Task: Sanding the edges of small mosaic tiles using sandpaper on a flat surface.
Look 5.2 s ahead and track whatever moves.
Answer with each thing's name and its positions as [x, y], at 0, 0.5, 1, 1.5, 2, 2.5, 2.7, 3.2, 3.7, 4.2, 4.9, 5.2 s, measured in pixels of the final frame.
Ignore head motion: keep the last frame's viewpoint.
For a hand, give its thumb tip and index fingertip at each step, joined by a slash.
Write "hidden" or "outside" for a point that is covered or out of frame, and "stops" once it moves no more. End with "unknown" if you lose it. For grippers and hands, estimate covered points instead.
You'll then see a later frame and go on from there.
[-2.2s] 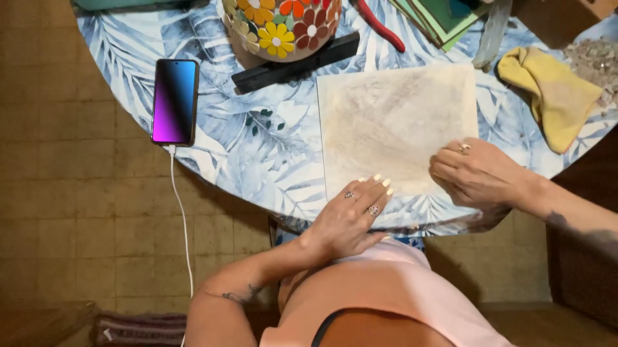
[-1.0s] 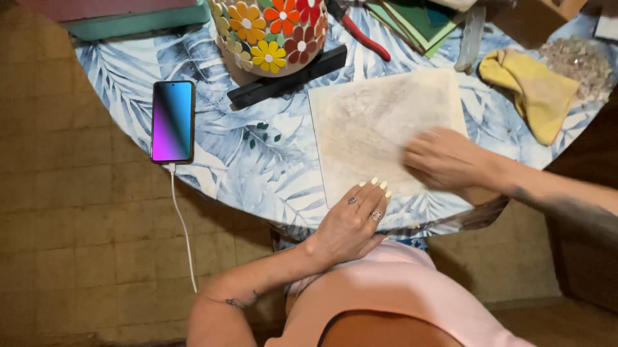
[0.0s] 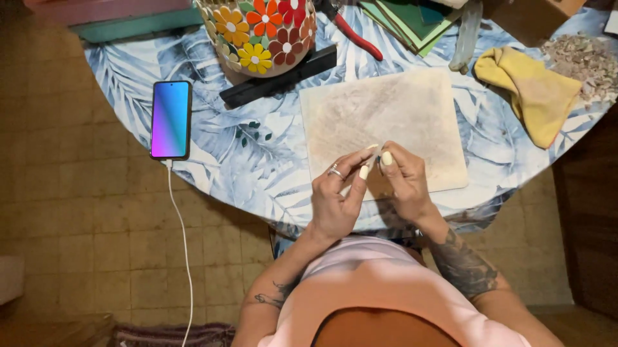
left hand: [364, 172]/[369, 151] [368, 158]/[379, 152] [372, 167]/[373, 157] [371, 168]/[373, 159] [370, 169]/[373, 160] [368, 187]/[371, 175] [386, 218]/[380, 193] [389, 235]/[378, 197] [388, 237]/[378, 194] [386, 237]/[375, 195] [358, 177]/[355, 154] [362, 155]/[366, 160]
right hand: [383, 156]/[381, 176] [388, 157]/[381, 175] [382, 153]/[378, 178] [385, 154]/[382, 177] [383, 157]/[386, 186] [384, 158]/[390, 177] [411, 167]/[422, 171] [318, 150]/[328, 149] [352, 159]/[358, 161] [384, 169]/[393, 167] [378, 157]/[381, 178] [375, 158]/[367, 177]

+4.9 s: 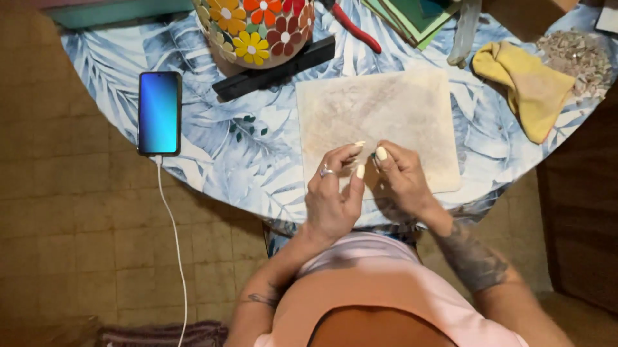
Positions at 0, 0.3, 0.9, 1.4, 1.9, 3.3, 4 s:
small dark green mosaic tile: [373, 157] [371, 161] hidden hidden hidden [359, 162] [358, 166]
left hand: [360, 173]/[357, 149] [366, 151]/[369, 155] [380, 227]/[376, 199] [374, 240]/[370, 203] [371, 235]/[367, 203] [353, 171]/[357, 159] [353, 169]/[357, 160]
right hand: [379, 152]/[382, 173] [377, 154]/[369, 173] [405, 178]/[413, 178] [335, 173]/[343, 170] [329, 179]/[335, 176] [368, 153]/[358, 176] [362, 158]/[358, 173]

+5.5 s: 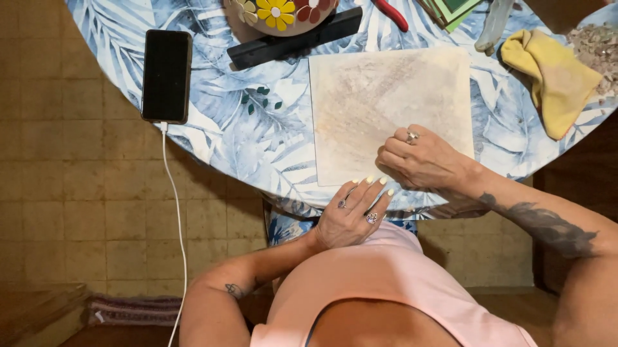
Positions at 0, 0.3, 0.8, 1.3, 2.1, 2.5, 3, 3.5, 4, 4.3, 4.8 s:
left hand: [387, 212]/[390, 195] [384, 211]/[388, 195] [386, 212]/[391, 196] [387, 213]/[391, 194] [424, 81]/[433, 83] [421, 106]/[435, 86] [421, 123]/[422, 95] [420, 157]/[424, 118] [420, 162]/[426, 121] stops
right hand: [377, 164]/[390, 161] [338, 160]/[348, 157] [374, 159]/[375, 161] [444, 158]/[438, 152] [434, 87]/[410, 103] [441, 88]/[413, 101] [429, 98]/[426, 109] [449, 79]/[455, 84] [433, 74]/[440, 80] [428, 68]/[434, 71] [421, 60]/[427, 65]

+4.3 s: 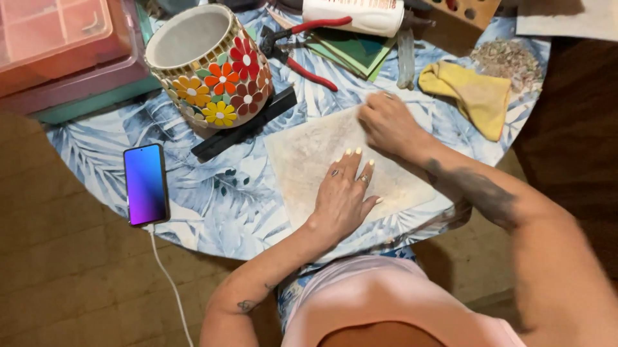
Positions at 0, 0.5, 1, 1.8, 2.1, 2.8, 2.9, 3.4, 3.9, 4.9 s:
small dark green mosaic tile: hidden hidden [387, 151] [349, 158] [349, 157] [349, 163] [348, 164] [342, 167] [340, 171] hidden
left hand: [379, 199]/[372, 164] [378, 201]/[372, 165] [387, 191]/[369, 148] [343, 164]/[351, 144] [342, 165]/[350, 146] [345, 174]/[344, 158] [343, 173]/[342, 161] [338, 175]/[338, 160] [338, 179]/[338, 164] [368, 241]/[351, 206]
right hand: [361, 118]/[366, 119] [352, 114]/[359, 116] [391, 151]/[392, 162] [359, 149]/[350, 168] [359, 150]/[349, 167] [354, 152]/[346, 165] [353, 154]/[345, 168] [346, 159]/[343, 172] [342, 164]/[345, 184] [364, 190]/[371, 187]

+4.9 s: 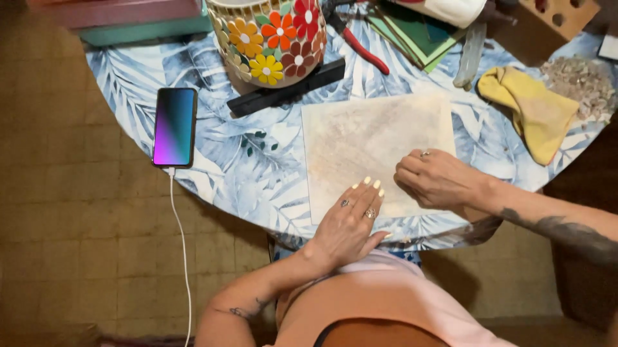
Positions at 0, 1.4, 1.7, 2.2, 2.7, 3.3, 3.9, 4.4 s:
left hand: [391, 235]/[381, 196] [380, 170]/[391, 149] [379, 171]/[388, 150] [380, 172]/[385, 152] [387, 217]/[383, 195] [376, 205]/[381, 178] [372, 174]/[378, 152] [373, 176]/[377, 155]
right hand: [397, 183]/[405, 181] [392, 156]/[388, 172] [392, 154]/[385, 170] [388, 156]/[383, 171] [341, 118]/[350, 117] [446, 145]/[448, 158] [382, 160]/[377, 175] [383, 154]/[386, 181]

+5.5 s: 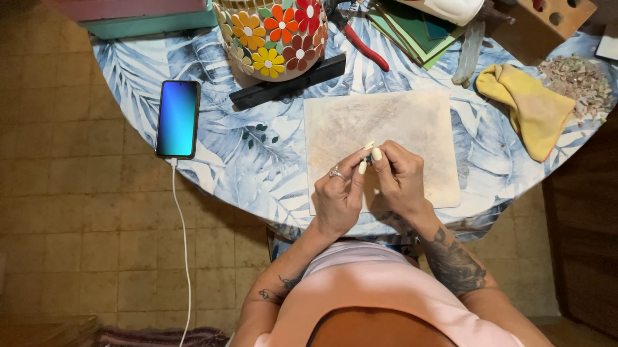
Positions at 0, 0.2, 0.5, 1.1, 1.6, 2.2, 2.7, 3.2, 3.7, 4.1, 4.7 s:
small dark green mosaic tile: [368, 159] [367, 158] [367, 160] [366, 161] [365, 162] hidden hidden hidden hidden hidden [383, 127]
left hand: [360, 168]/[366, 151] [358, 166]/[365, 151] [359, 165]/[366, 151] [358, 165]/[365, 152] [358, 168]/[364, 154] [373, 219]/[369, 192] [370, 224]/[369, 191] [370, 223]/[369, 190] [377, 150]/[381, 126] [381, 114]/[388, 116] [375, 120]/[382, 112]
right hand: [376, 148]/[373, 167] [375, 148]/[371, 167] [375, 148]/[371, 168] [371, 154]/[370, 172] [368, 158]/[369, 177] [352, 147]/[360, 146] [420, 180]/[429, 182] [355, 152]/[361, 152] [403, 138]/[400, 151] [387, 121]/[375, 135] [390, 126]/[371, 135]

